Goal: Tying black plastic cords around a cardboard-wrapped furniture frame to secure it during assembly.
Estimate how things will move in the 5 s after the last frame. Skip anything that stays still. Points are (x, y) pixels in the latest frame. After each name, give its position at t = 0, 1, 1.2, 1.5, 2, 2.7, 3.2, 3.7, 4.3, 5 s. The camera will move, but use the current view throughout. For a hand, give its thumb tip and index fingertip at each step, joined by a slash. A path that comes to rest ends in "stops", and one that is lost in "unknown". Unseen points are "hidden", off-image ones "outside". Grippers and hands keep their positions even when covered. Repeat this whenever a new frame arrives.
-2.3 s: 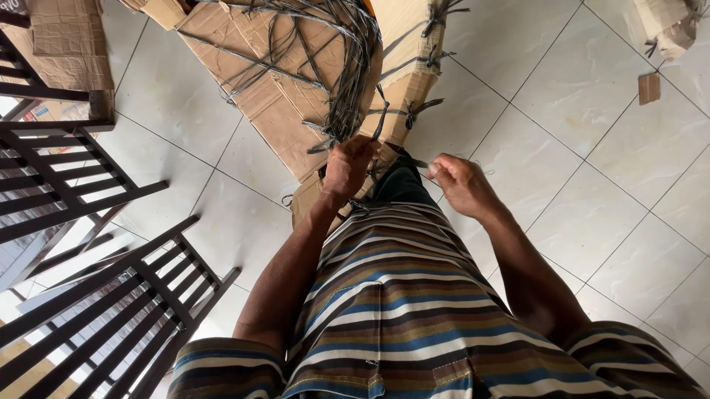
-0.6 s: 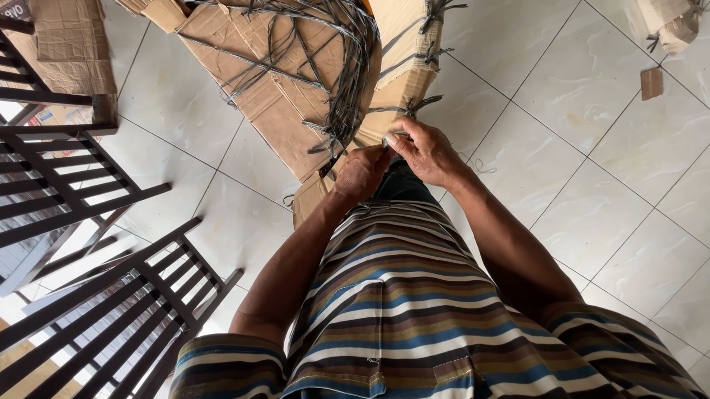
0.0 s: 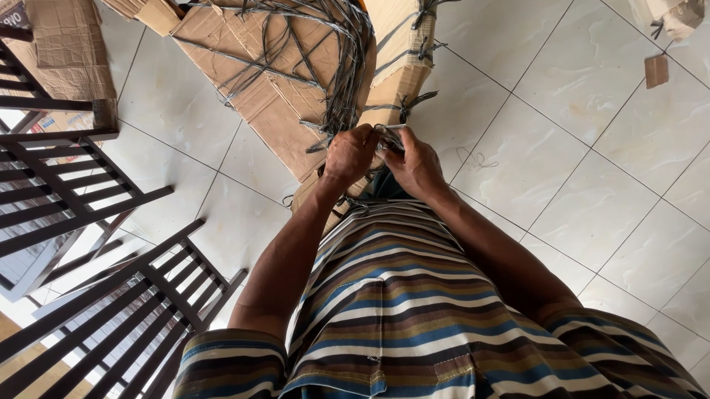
black plastic cord: (384, 136) (370, 135) (371, 137) (370, 145) (375, 148) (379, 158) (381, 154) (389, 155) (387, 137) (382, 136)
left hand: (379, 133)/(374, 145) (372, 124)/(376, 138) (373, 128)/(374, 141) (364, 122)/(364, 112) (370, 154)/(366, 159) (341, 138)/(338, 155) (355, 156)/(351, 163) (382, 138)/(382, 148) (392, 149)/(390, 146) (387, 136)/(382, 142)
right hand: (379, 150)/(389, 136) (376, 152)/(370, 138) (374, 157)/(368, 146) (376, 158)/(374, 155) (386, 148)/(384, 151) (411, 155)/(409, 164) (407, 146)/(407, 156) (414, 153)/(416, 162) (390, 131)/(388, 120) (383, 145)/(388, 135)

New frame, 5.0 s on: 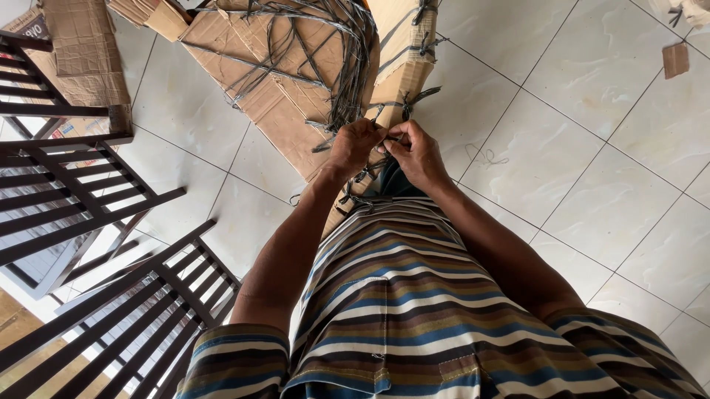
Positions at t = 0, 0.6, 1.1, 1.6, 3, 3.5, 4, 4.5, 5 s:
left hand: (389, 132)/(384, 138) (384, 126)/(376, 119) (383, 149)/(377, 122) (375, 146)/(375, 131) (364, 150)/(360, 153) (322, 182)/(320, 182) (320, 203)/(322, 208) (321, 195)/(322, 201) (323, 199)/(319, 200)
right hand: (384, 141)/(389, 131) (382, 139)/(384, 140) (384, 143)/(380, 138) (384, 144)/(380, 143) (401, 146)/(401, 150) (487, 225)/(481, 212) (455, 207)/(459, 212) (444, 89)/(439, 91) (334, 62)/(332, 59)

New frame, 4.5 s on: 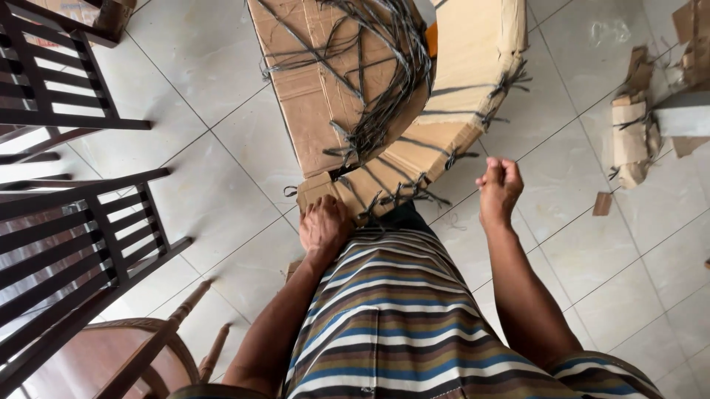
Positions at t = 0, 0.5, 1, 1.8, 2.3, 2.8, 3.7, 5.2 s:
black plastic cord: hidden hidden (412, 47) outside (418, 81) (362, 178) (417, 182) (399, 188)
left hand: (341, 204)/(336, 210) (339, 208)/(332, 206) (335, 198)/(329, 195) (337, 205)/(332, 202) (339, 184)/(338, 186) (333, 137)/(353, 146) (240, 136)/(255, 152) (268, 157)/(273, 173)
right hand: (493, 163)/(488, 161) (398, 90)/(394, 87) (412, 60)/(415, 57) (409, 5)/outside (468, 89)/(468, 63) (390, 201)/(384, 192) (502, 163)/(484, 166) (482, 201)/(472, 210)

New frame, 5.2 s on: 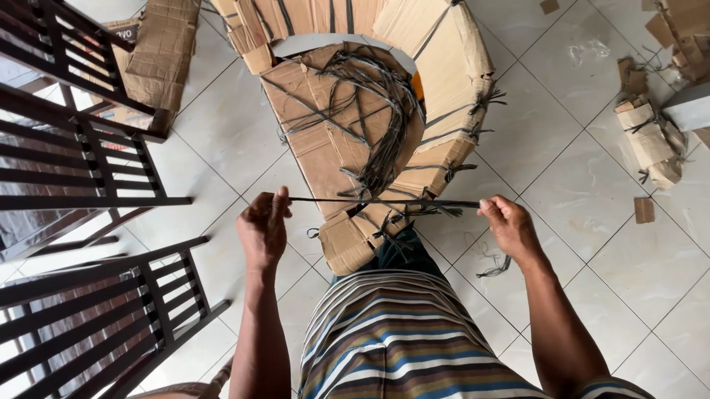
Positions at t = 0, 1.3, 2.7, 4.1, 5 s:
black plastic cord: (402, 202) (384, 222) (424, 223) (539, 193) (575, 151)
left hand: (283, 187)/(290, 203) (335, 247)/(327, 231) (356, 255)/(351, 242) (356, 255)/(353, 247) (358, 250)/(358, 239)
right hand: (485, 205)/(479, 216) (417, 224)/(416, 229) (435, 228)/(429, 230) (551, 196)/(541, 199) (581, 148)/(574, 152)

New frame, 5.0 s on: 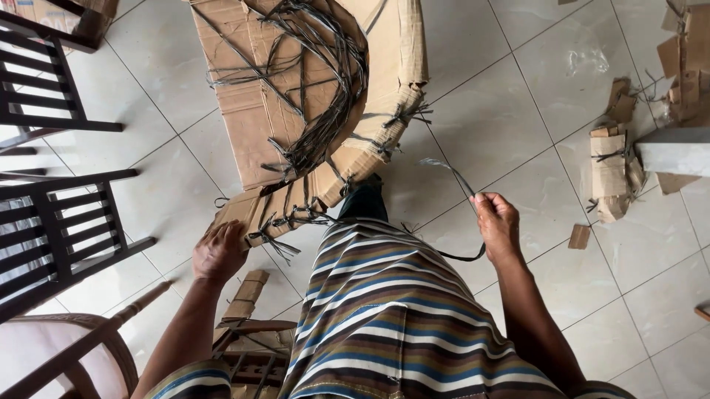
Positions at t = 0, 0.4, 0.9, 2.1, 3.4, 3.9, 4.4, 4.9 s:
black plastic cord: (472, 195) (477, 142) (480, 109) (364, 101) (404, 21) (426, 20) (421, 26) (424, 26)
left hand: (242, 238)/(243, 228) (245, 237)/(243, 224) (244, 246)/(241, 221) (372, 88)/(381, 106) (411, 22)/(413, 29) (424, 32)/(422, 34) (424, 47)/(426, 46) (429, 34)/(425, 47)
right hand: (477, 195)/(471, 196) (484, 142)/(478, 144) (481, 106)/(479, 111) (432, 103)/(438, 108) (445, 42)/(449, 50) (437, 28)/(435, 31) (428, 18)/(430, 22) (429, 18)/(425, 15)

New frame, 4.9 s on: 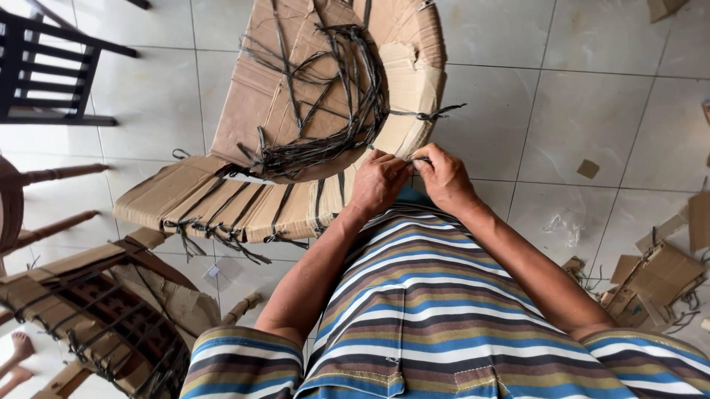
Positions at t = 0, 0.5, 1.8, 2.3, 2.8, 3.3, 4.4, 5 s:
black plastic cord: (410, 162) (408, 165) (399, 165) (398, 168) (399, 171) (408, 175) (403, 162) (403, 165)
left hand: (412, 170)/(402, 176) (406, 161)/(396, 167) (393, 146)/(389, 145) (388, 177)/(383, 180) (383, 174)/(377, 181) (397, 173)/(406, 169) (407, 178)/(408, 171) (403, 161)/(402, 156)
right hand: (417, 161)/(416, 156) (414, 164)/(409, 155) (402, 168)/(400, 168) (412, 169)/(413, 170) (425, 173)/(427, 179) (425, 177)/(427, 183) (408, 159)/(398, 157) (403, 173)/(406, 167)

